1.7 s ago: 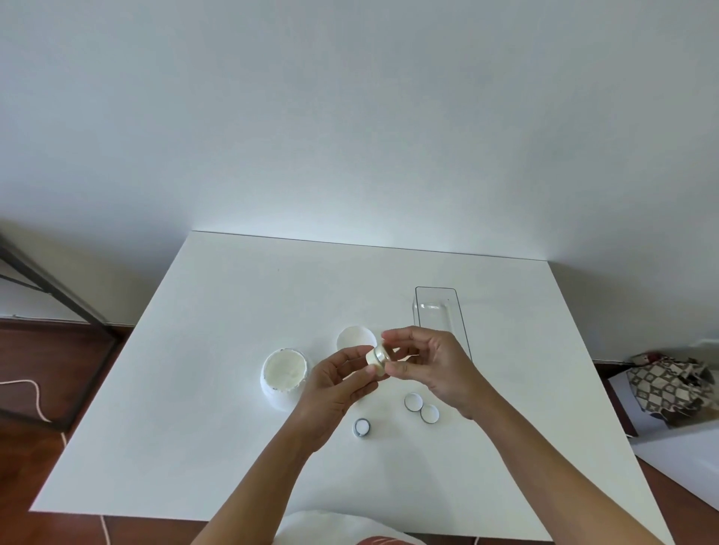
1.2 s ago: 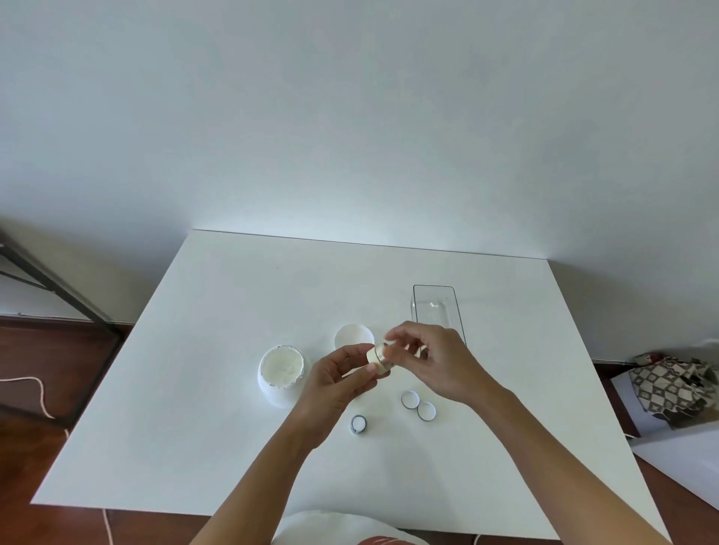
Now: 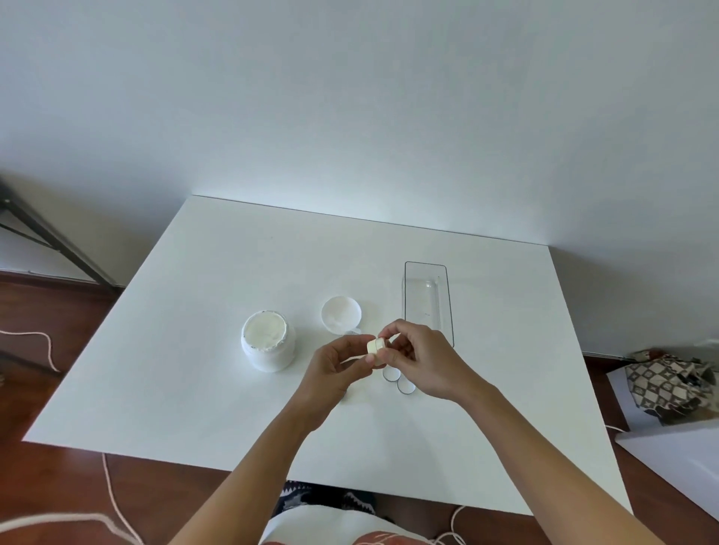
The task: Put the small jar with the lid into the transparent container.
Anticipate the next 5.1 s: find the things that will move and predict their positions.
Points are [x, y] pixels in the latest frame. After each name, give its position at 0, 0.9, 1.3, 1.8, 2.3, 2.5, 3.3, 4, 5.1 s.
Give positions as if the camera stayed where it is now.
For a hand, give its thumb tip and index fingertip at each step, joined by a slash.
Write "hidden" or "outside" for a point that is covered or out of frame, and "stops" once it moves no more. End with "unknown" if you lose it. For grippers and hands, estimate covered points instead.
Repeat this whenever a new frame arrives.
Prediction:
small glass cream jar: [374, 349] [371, 389] stops
small gold lid: [381, 346] [371, 386] stops
small glass cream jar: [335, 390] [339, 392] [337, 390] [343, 369] [356, 343] [355, 341] [352, 333] [355, 341] [390, 362]
small gold lid: [407, 385] [407, 385] [407, 385] [407, 360] [366, 332] [361, 335] [358, 329] [362, 339] [395, 359]
left hand: [375, 356]/[380, 343] [342, 414]/[338, 387] [342, 408]/[339, 388] [350, 388]/[345, 368] [363, 364]/[362, 336] [363, 361]/[360, 332] [360, 353]/[351, 329] [361, 362]/[354, 340] [360, 386]/[346, 336]
right hand: [378, 350]/[379, 343] [370, 390]/[368, 380] [410, 398]/[420, 369] [400, 363]/[401, 352] [366, 337]/[378, 347] [361, 342]/[371, 339] [362, 332]/[357, 319] [361, 322]/[370, 349] [389, 363]/[394, 362]

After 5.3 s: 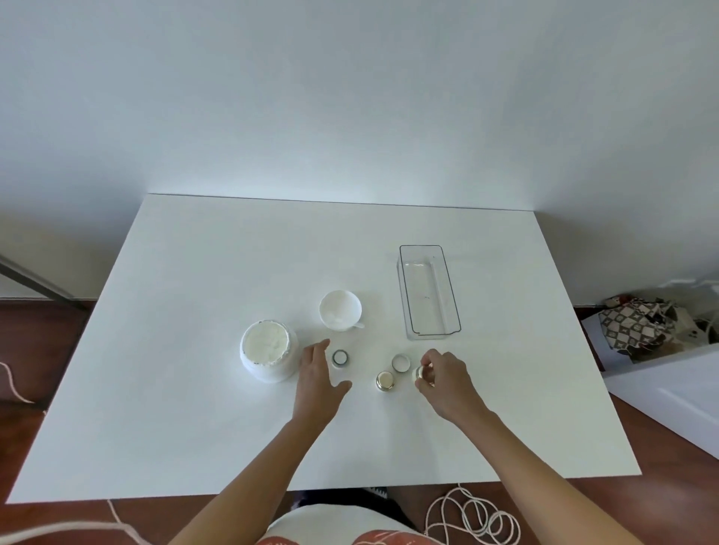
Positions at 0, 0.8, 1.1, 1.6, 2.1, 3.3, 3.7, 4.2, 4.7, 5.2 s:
small glass cream jar: [340, 358] [340, 358] [342, 356] [361, 344] [370, 334] [383, 341] [391, 338] [390, 333] [411, 342] [444, 312]
small gold lid: [401, 363] [401, 363] [394, 363] [394, 330] [379, 324] [391, 336] [400, 332] [398, 329] [417, 338] [447, 311]
left hand: [348, 385]/[327, 343] [346, 371]/[337, 354] [348, 369]/[341, 351] [369, 360]/[361, 336] [381, 349]/[372, 327] [397, 357]/[390, 333] [402, 354]/[396, 330] [402, 350]/[396, 328] [421, 363]/[408, 326] [385, 394]/[391, 370]
right hand: [421, 378]/[423, 368] [414, 372]/[413, 352] [405, 368]/[391, 360] [389, 333]/[407, 339] [381, 338]/[377, 314] [391, 340]/[390, 328] [396, 337]/[398, 315] [393, 337]/[399, 333] [411, 341]/[417, 344] [444, 318]/[449, 313]

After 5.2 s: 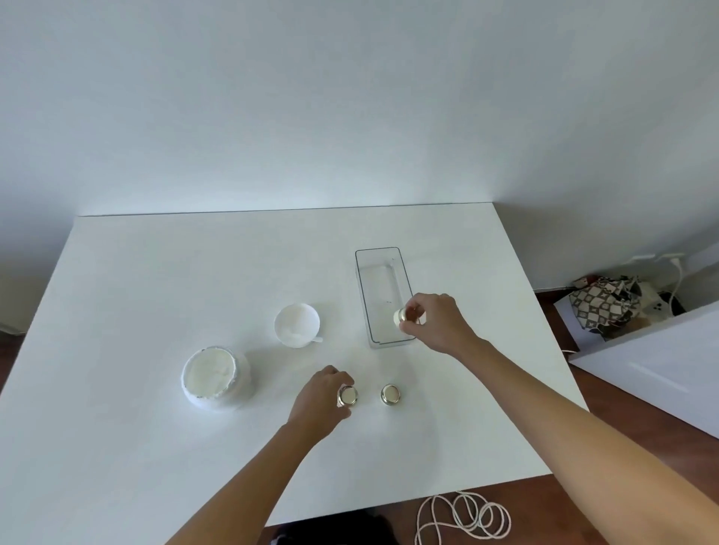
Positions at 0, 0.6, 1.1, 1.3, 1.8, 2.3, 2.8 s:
small glass cream jar: [347, 397] [355, 377] [373, 323] [379, 316] [383, 324] stops
small gold lid: [348, 394] [355, 376] [372, 321] [379, 315] [384, 323] stops
small glass cream jar: [390, 396] [390, 396] [390, 396] [390, 396] [390, 396] [396, 391] [406, 294]
small gold lid: [390, 393] [390, 393] [390, 393] [390, 393] [390, 393] [396, 389] [407, 291]
left hand: [348, 409]/[354, 382] [357, 387]/[356, 370] [377, 333]/[373, 315] [382, 321]/[379, 306] [379, 328]/[378, 322] [383, 319]/[382, 302] [379, 333]/[370, 307]
right hand: [402, 324]/[407, 318] [407, 315]/[402, 318] [409, 318]/[404, 310] [415, 365]/[410, 364] [390, 407]/[391, 384] [400, 393]/[399, 379] [408, 301]/[410, 287]

